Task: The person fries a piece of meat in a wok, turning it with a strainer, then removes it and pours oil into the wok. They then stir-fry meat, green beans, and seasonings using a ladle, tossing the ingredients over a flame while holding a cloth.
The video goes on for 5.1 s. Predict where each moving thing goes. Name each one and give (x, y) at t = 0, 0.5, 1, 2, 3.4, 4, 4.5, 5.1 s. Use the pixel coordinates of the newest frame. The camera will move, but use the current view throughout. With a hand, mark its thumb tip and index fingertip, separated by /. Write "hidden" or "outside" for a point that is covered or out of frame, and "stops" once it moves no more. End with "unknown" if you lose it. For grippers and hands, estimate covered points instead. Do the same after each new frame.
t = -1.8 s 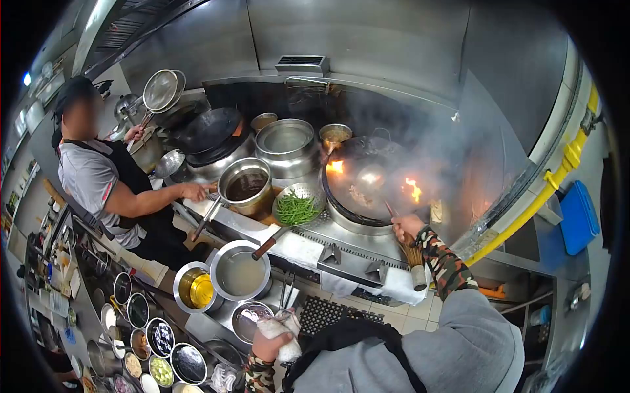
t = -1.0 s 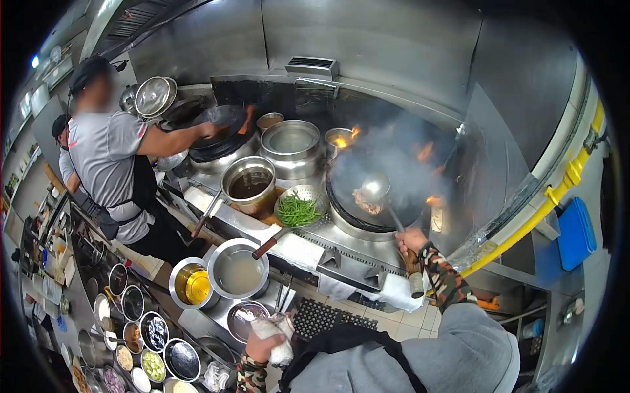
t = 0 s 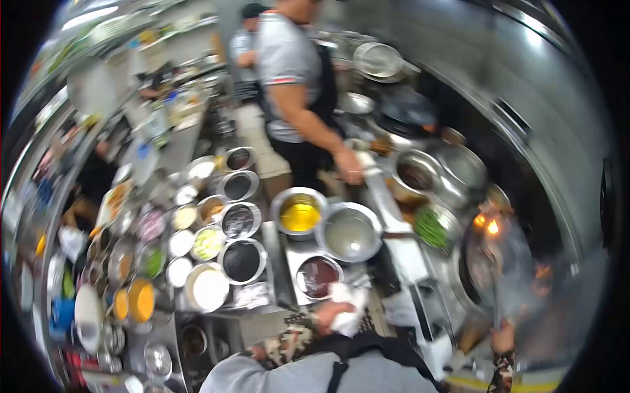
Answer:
long steel ladle: (495, 285) (504, 279) (507, 278) (492, 285) stops
white cloth: (348, 307) (364, 304) (364, 300) (336, 295) (307, 296) (320, 291) (298, 302) (316, 295)
left hand: (348, 315)/(351, 312) (367, 306)/(375, 302) (366, 308)/(377, 298) (339, 301)/(348, 293) (313, 302)/(320, 292) (322, 297)/(330, 289) (301, 308)/(309, 298) (318, 300)/(327, 290)
right hand: (492, 329)/(495, 316) (498, 310)/(501, 307) (501, 308)/(505, 302) (467, 272)/(468, 267) (431, 246)/(430, 244) (445, 236)/(442, 233) (432, 239)/(434, 238) (481, 245)/(496, 235)

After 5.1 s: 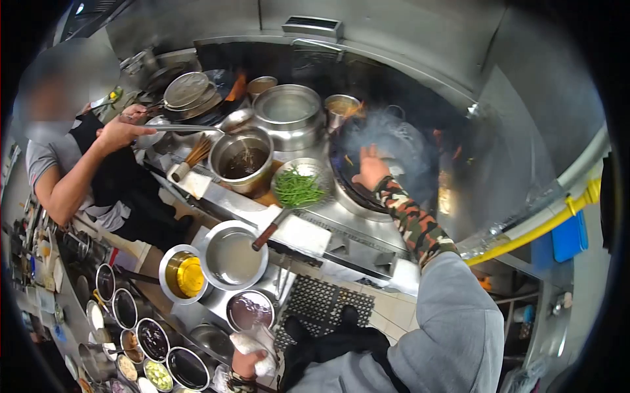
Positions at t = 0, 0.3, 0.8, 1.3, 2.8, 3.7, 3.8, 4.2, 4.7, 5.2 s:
long steel ladle: (402, 191) (403, 192) (413, 170) (404, 186) (403, 189) (288, 281) (224, 310) (114, 290) (112, 293) (267, 264)
white cloth: (256, 351) (285, 331) (331, 338) (318, 351) (303, 351) outside outside outside outside (270, 386)
browned meat pieces: (381, 173) (381, 173) (394, 168) (385, 181) (378, 181) (381, 173) stops
left hand: (261, 354)/(260, 337) (293, 338)/(297, 315) (340, 346)/(342, 321) (325, 359)/(328, 337) (310, 359)/(313, 336) outside outside outside outside outside/(281, 372)
right hand: (357, 171)/(366, 150) (421, 244)/(430, 234) (438, 207)/(438, 202) (429, 219)/(426, 221) (427, 227)/(423, 228) (377, 345)/(359, 331) (310, 359)/(297, 350) (140, 318)/(142, 314) (130, 315)/(133, 314) (374, 317)/(344, 317)

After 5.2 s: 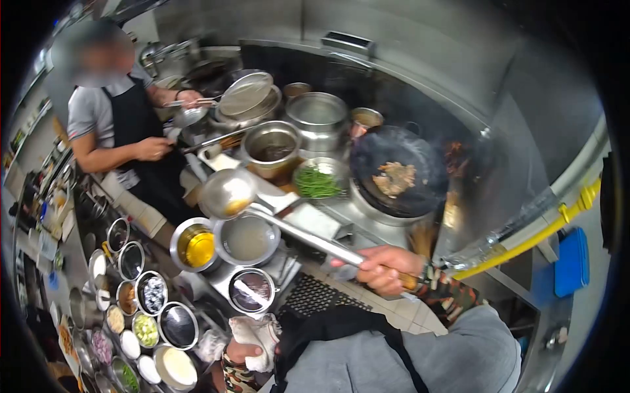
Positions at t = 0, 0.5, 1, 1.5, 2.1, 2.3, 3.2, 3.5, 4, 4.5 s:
long steel ladle: (281, 224) (422, 195) (419, 192) (407, 183) (420, 193) (431, 205) (434, 182) (442, 180) (418, 176) (420, 178)
white cloth: (257, 339) (363, 313) (348, 274) (339, 247) (376, 213) (386, 215) (384, 236) (389, 216) (389, 210) (365, 229)
left hand: (259, 350)/(271, 328) (367, 324)/(372, 303) (352, 280)/(361, 268) (342, 253)/(352, 247) (381, 201)/(386, 206) (390, 208)/(396, 210) (381, 222)/(386, 228) (387, 210)/(392, 213) (394, 202)/(399, 206) (368, 221)/(377, 224)
right hand: (366, 265)/(340, 263) (443, 236)/(441, 225) (441, 241)/(441, 227) (439, 228)/(437, 212) (452, 243)/(449, 225) (468, 253)/(464, 233) (462, 230)/(459, 215) (445, 213)/(448, 206) (424, 208)/(425, 207) (429, 211)/(428, 210)

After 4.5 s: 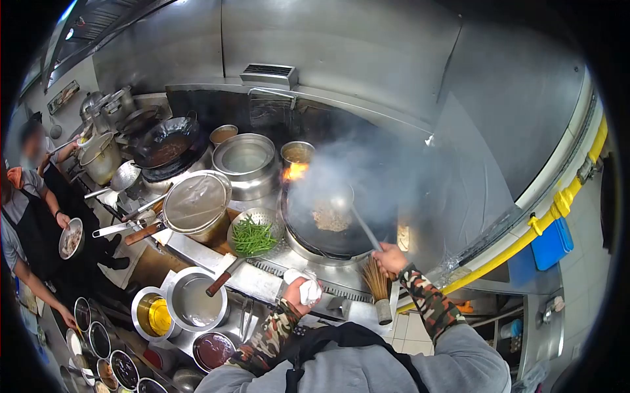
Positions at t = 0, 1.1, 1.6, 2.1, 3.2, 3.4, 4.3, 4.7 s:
long steel ladle: (358, 217) (366, 224) (372, 243) (379, 205) (351, 232) (359, 226) (364, 228) (171, 375)
white cloth: (305, 287) (336, 270) (339, 275) (332, 258) (305, 291) (304, 295) (286, 378) outside
browned meat pieces: (332, 216) (341, 227) (329, 236) (334, 219) (334, 225) (333, 224) stops
left hand: (307, 279)/(317, 279) (335, 267)/(341, 264) (340, 266)/(346, 269) (333, 251)/(338, 252) (313, 285)/(317, 289) (312, 288)/(316, 292) (290, 372)/(292, 374) outside
right hand: (374, 252)/(373, 250) (403, 270)/(400, 255) (412, 276)/(407, 257) (394, 241)/(397, 231) (369, 263)/(368, 264) (372, 264)/(371, 262) (388, 284)/(384, 270) outside/(244, 389)

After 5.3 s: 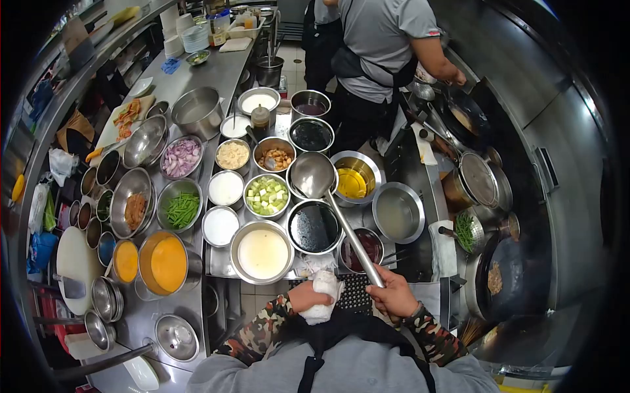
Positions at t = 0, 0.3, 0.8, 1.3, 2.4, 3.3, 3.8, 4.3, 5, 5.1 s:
long steel ladle: (337, 213) (337, 213) (445, 240) (513, 303) (507, 309) (482, 248) (353, 153) (355, 149) (498, 225) (515, 246)
white cloth: (321, 297) (315, 297) (368, 307) (409, 329) (401, 332) (387, 299) (353, 267) (344, 261) (416, 287) (429, 287)
left hand: (331, 300)/(334, 293) (325, 299)/(329, 291) (373, 312)/(372, 306) (414, 332)/(414, 327) (407, 333)/(407, 327) (396, 303)/(389, 298) (362, 271)/(365, 258) (353, 265)/(356, 256) (422, 289)/(422, 284) (434, 288)/(434, 285)
right hand: (369, 289)/(368, 264) (374, 286)/(368, 263) (466, 321)/(455, 306) (494, 328)/(500, 323) (498, 348)/(503, 336) (473, 321)/(473, 305) (378, 220)/(372, 204) (380, 214)/(373, 206) (498, 292)/(491, 279) (509, 310)/(504, 297)

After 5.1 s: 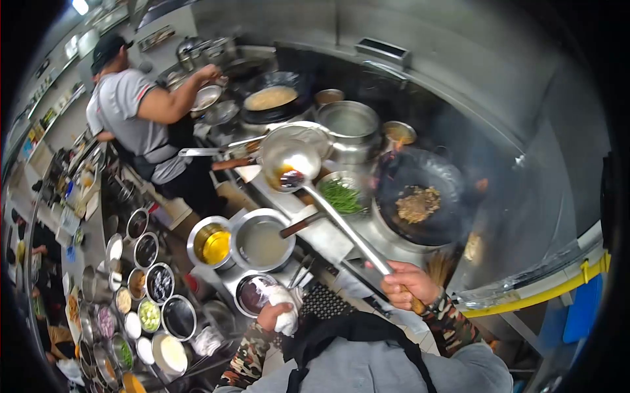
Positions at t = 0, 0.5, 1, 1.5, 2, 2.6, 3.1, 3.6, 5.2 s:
long steel ladle: (322, 201) (451, 201) (432, 208) (443, 217) (462, 231) (452, 210) (445, 207) (453, 252) (454, 214)
white cloth: (283, 308) (311, 213) (302, 226) (293, 254) (385, 209) (317, 244) (318, 214) (408, 244) (388, 271)
large black wok: (421, 196) (421, 196) (421, 196) (421, 196) (421, 196) (421, 196) (421, 196) (428, 196) (419, 213)
perforated strainer with wooden handle: (343, 194) (343, 194) (344, 192) (346, 198) (405, 170) (347, 193) (342, 197) stops
pile of green beans: (340, 196) (340, 196) (341, 194) (347, 197) (420, 183) (432, 192) (428, 204) (437, 193) (422, 177)
browned meat pieces: (417, 204) (417, 204) (418, 198) (426, 199) (429, 214) (425, 206) (424, 215) (437, 202) (433, 170)
left hand: (289, 306)/(294, 299) (318, 214)/(315, 214) (310, 218)/(320, 225) (297, 246)/(310, 250) (391, 212)/(387, 210) (323, 239)/(325, 242) (330, 210)/(333, 210) (415, 250)/(416, 255) (394, 259)/(397, 263)
right hand: (388, 277)/(370, 265) (451, 258)/(455, 246) (439, 271)/(445, 254) (451, 274)/(454, 259) (452, 295)/(462, 278) (451, 257)/(458, 247) (450, 249)/(455, 238) (469, 311)/(475, 294) (462, 264)/(468, 252)

